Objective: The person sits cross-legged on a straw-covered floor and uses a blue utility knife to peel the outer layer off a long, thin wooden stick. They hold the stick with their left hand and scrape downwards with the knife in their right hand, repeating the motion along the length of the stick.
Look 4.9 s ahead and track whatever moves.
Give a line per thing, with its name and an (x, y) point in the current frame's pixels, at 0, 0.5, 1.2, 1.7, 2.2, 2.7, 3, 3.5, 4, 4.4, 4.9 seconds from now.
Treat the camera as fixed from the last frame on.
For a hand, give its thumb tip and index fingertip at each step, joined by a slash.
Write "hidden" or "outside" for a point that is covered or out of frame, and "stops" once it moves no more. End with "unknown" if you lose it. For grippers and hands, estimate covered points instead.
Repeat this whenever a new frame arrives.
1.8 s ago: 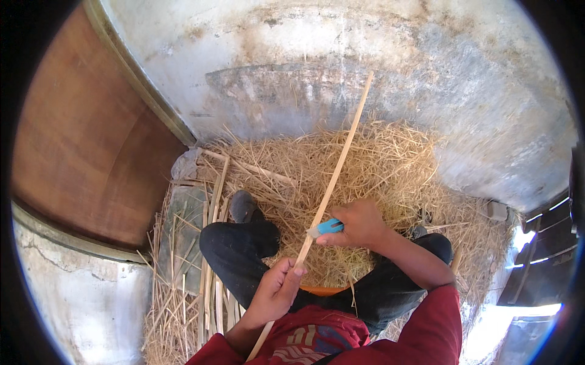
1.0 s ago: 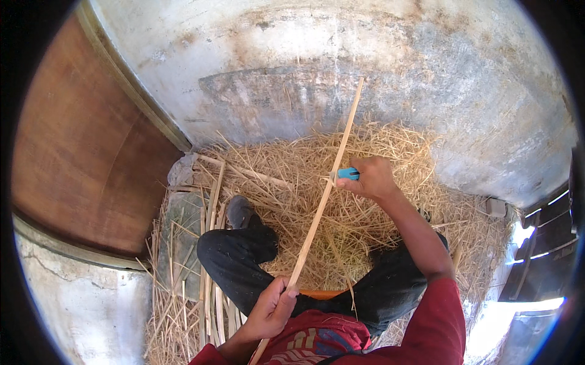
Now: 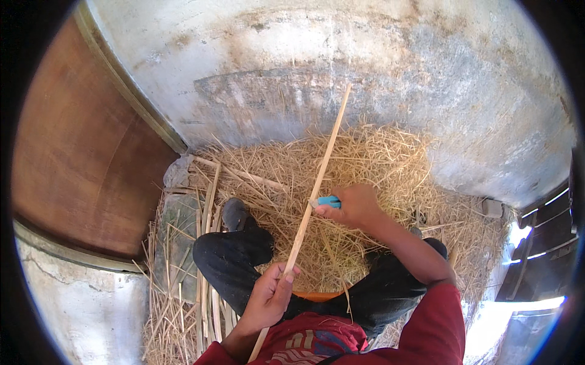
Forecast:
long thin wooden stick: (303, 226) (330, 251) (298, 232) (298, 235) (298, 233) (301, 235) (333, 256) (294, 238) (293, 236) (298, 238) (303, 248)
blue utility knife: (328, 203) (399, 129) (317, 224) (324, 207) (327, 192) (323, 215) (423, 137) (322, 200) (307, 238) (318, 216) (397, 141)
left hand: (291, 277)/(297, 274) (300, 314)/(306, 311) (286, 284)/(294, 268) (284, 293)/(284, 272) (285, 293)/(284, 272) (283, 306)/(284, 285) (287, 329)/(293, 312) (281, 297)/(280, 273) (282, 299)/(281, 275) (282, 301)/(281, 279) (277, 321)/(277, 300)
right hand: (317, 216)/(342, 205) (388, 121)/(395, 140) (310, 225)/(330, 208) (308, 232)/(331, 216) (313, 207)/(337, 199) (318, 206)/(337, 197) (405, 123)/(410, 145) (303, 226)/(326, 216) (302, 230)/(325, 215) (311, 221)/(330, 212) (384, 133)/(392, 155)

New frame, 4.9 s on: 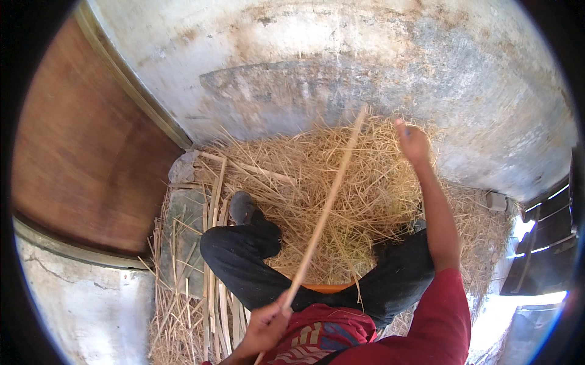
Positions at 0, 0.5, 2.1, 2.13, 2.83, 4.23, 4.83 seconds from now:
long thin wooden stick: (316, 237) (310, 224) (211, 130) (203, 126) (322, 175) (321, 207) (318, 240)
blue utility knife: (407, 132) (324, 221) (395, 148) (397, 148) (399, 144) (333, 220) (339, 218)
left hand: (291, 312)/(290, 290) (293, 287)/(297, 264) (207, 124)/(217, 103) (204, 118)/(214, 100) (335, 187)/(341, 182) (300, 263)/(305, 243) (301, 291)/(301, 272)
right hand: (395, 124)/(402, 147) (317, 222)/(339, 212) (381, 139)/(391, 155) (381, 140)/(390, 156) (391, 127)/(381, 143) (327, 232)/(353, 212) (325, 234)/(349, 222)

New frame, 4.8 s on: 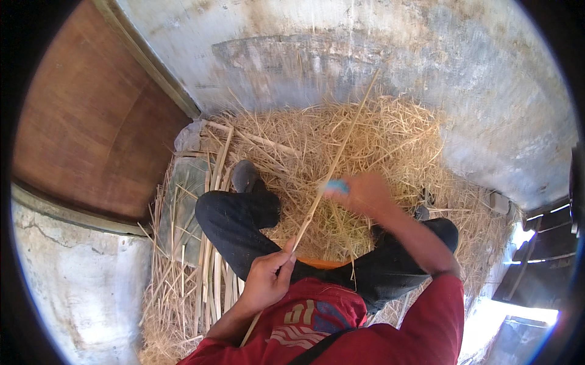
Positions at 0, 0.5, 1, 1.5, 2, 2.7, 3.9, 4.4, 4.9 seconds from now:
long thin wooden stick: (314, 206) (317, 211) (309, 203) (307, 202) (312, 204) (302, 189) (313, 202) (321, 206) (321, 205)
blue utility knife: (337, 187) (349, 164) (320, 211) (322, 201) (338, 178) (325, 178) (338, 173) (359, 142) (357, 146)
left hand: (292, 258)/(295, 238) (292, 261)/(296, 250) (286, 262)/(290, 245) (283, 271)/(287, 260) (284, 269)/(287, 253) (274, 267)/(277, 249) (286, 262)/(292, 246) (287, 271)/(292, 254) (286, 272)/(289, 254)
right hand: (322, 202)/(348, 194) (330, 182)/(353, 178) (312, 219)/(337, 208) (319, 197)/(342, 193) (322, 189)/(345, 189) (314, 194)/(343, 178) (320, 195)/(347, 189) (336, 160)/(359, 165) (326, 168)/(349, 166)

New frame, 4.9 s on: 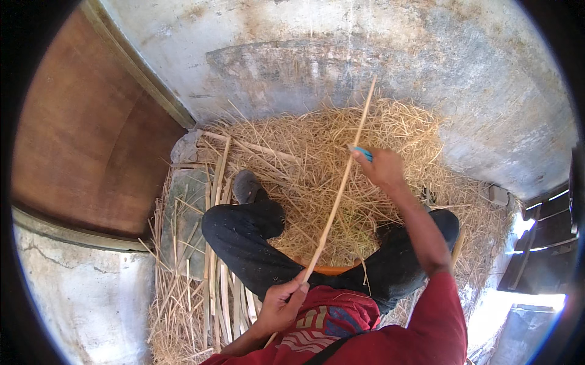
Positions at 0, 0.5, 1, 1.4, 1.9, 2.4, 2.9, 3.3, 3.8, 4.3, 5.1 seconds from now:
long thin wooden stick: (332, 215) (321, 209) (341, 227) (321, 210) (324, 205) (326, 205) (335, 205) (321, 201) (317, 200) (321, 222) (321, 222)
blue utility knife: (363, 153) (343, 184) (393, 129) (341, 207) (347, 189) (336, 212) (360, 168) (337, 199) (331, 203) (340, 206) (353, 173)
left hand: (302, 285)/(303, 266) (299, 283)/(298, 263) (302, 305)/(306, 290) (300, 263)/(313, 254) (301, 263)/(316, 255) (303, 267)/(318, 261) (308, 272)/(317, 260) (304, 268)/(309, 252) (300, 273)/(306, 258) (302, 288)/(306, 272) (296, 296)/(303, 280)
right hand: (334, 178)/(356, 174) (327, 200)/(352, 194) (380, 132)/(396, 145) (335, 212)/(349, 202) (332, 208)/(352, 197) (335, 206)/(347, 188) (334, 216)/(351, 203) (331, 194)/(352, 185) (325, 199)/(347, 192) (330, 216)/(351, 211) (343, 179)/(362, 179)

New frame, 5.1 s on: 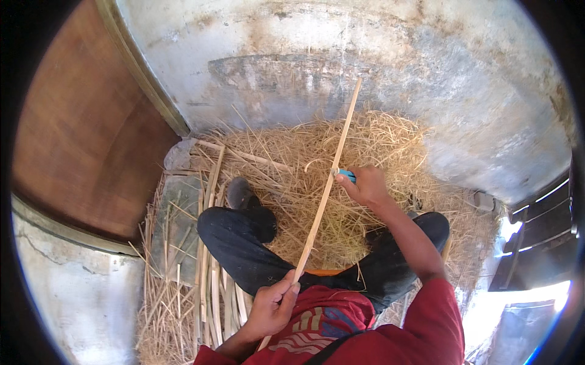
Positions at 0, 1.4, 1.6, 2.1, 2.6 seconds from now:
long thin wooden stick: (319, 215) (339, 212) (336, 198) (325, 213) (320, 215)
blue utility knife: (346, 175) hidden hidden (336, 229) (332, 226)
left hand: (296, 287)/(302, 272) (288, 304)/(294, 290) (305, 266)/(310, 250) (307, 269)/(310, 254) (303, 278)/(303, 259)
right hand: (338, 179)/(354, 181) (440, 145)/(444, 162) (399, 155)/(404, 168) (325, 242)/(350, 228) (320, 237)/(344, 225)

